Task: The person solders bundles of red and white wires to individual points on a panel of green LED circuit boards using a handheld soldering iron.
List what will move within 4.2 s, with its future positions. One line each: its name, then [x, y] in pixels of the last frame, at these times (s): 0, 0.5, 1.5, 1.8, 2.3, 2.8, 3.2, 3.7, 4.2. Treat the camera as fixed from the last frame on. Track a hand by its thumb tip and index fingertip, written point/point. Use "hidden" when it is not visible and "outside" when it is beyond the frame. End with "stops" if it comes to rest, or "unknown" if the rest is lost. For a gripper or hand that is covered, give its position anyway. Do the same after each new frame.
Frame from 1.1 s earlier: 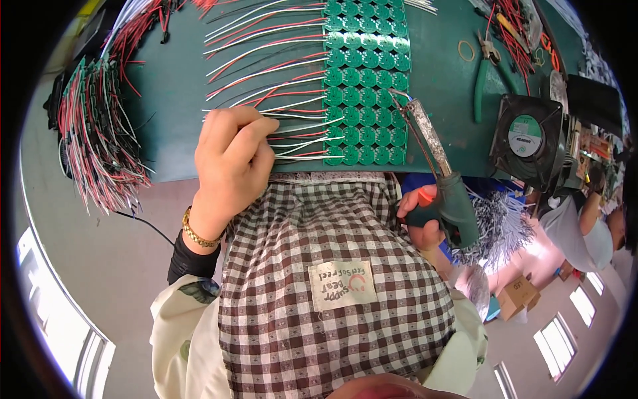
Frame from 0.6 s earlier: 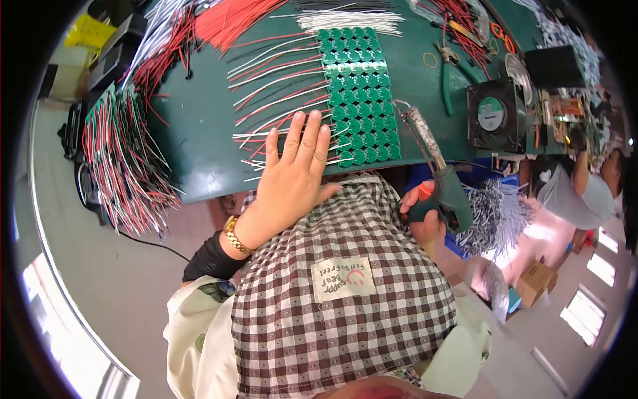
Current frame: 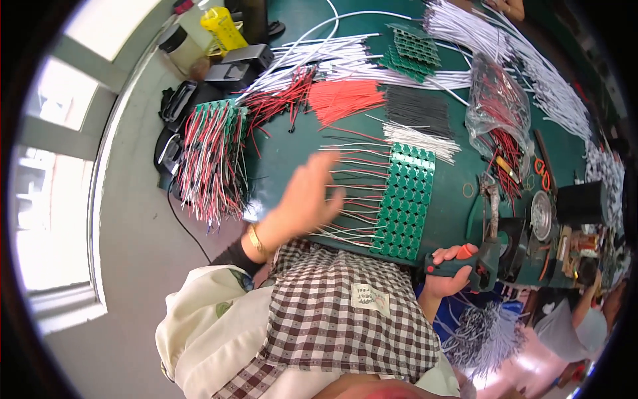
green soldering gun: [488, 249] [471, 217] [479, 217] [479, 208] [464, 208] [450, 202] [439, 203] [440, 205] [451, 207]
thin red and black wire lead: hidden hidden [305, 79] [345, 98] [387, 140] [385, 150] stops
left hand: [333, 189]/[336, 160] [274, 79]/[270, 78] [298, 84]/[295, 84] [339, 104]/[336, 102] [386, 140]/[383, 136] [386, 147]/[382, 145] stops
right hand: [472, 270]/[468, 244] [461, 239]/[450, 220] [465, 239]/[460, 220] [467, 233]/[463, 217] [445, 239]/[448, 217] [427, 237]/[433, 212] [422, 235]/[422, 228] [420, 235]/[421, 232] [428, 240]/[433, 217]

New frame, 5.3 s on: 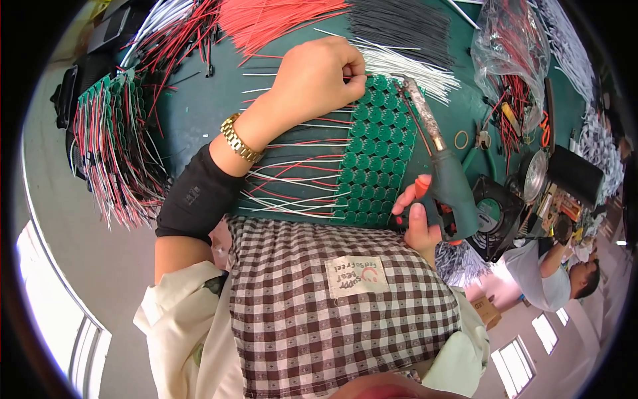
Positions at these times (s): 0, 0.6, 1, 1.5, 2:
green soldering gun: [446, 168] [462, 193] [467, 196] [454, 190] [453, 195]
thin red and black wire lead: [361, 77] [357, 70] [324, 67] stops
left hand: [357, 77]/[354, 72] [355, 72]/[351, 68] [229, 7]/outside [183, 12]/[181, 7] [179, 2]/outside
right hand: [412, 205]/[420, 177] [421, 222]/[436, 195] [431, 224]/[444, 200] [420, 220]/[432, 195] [420, 224]/[431, 198]

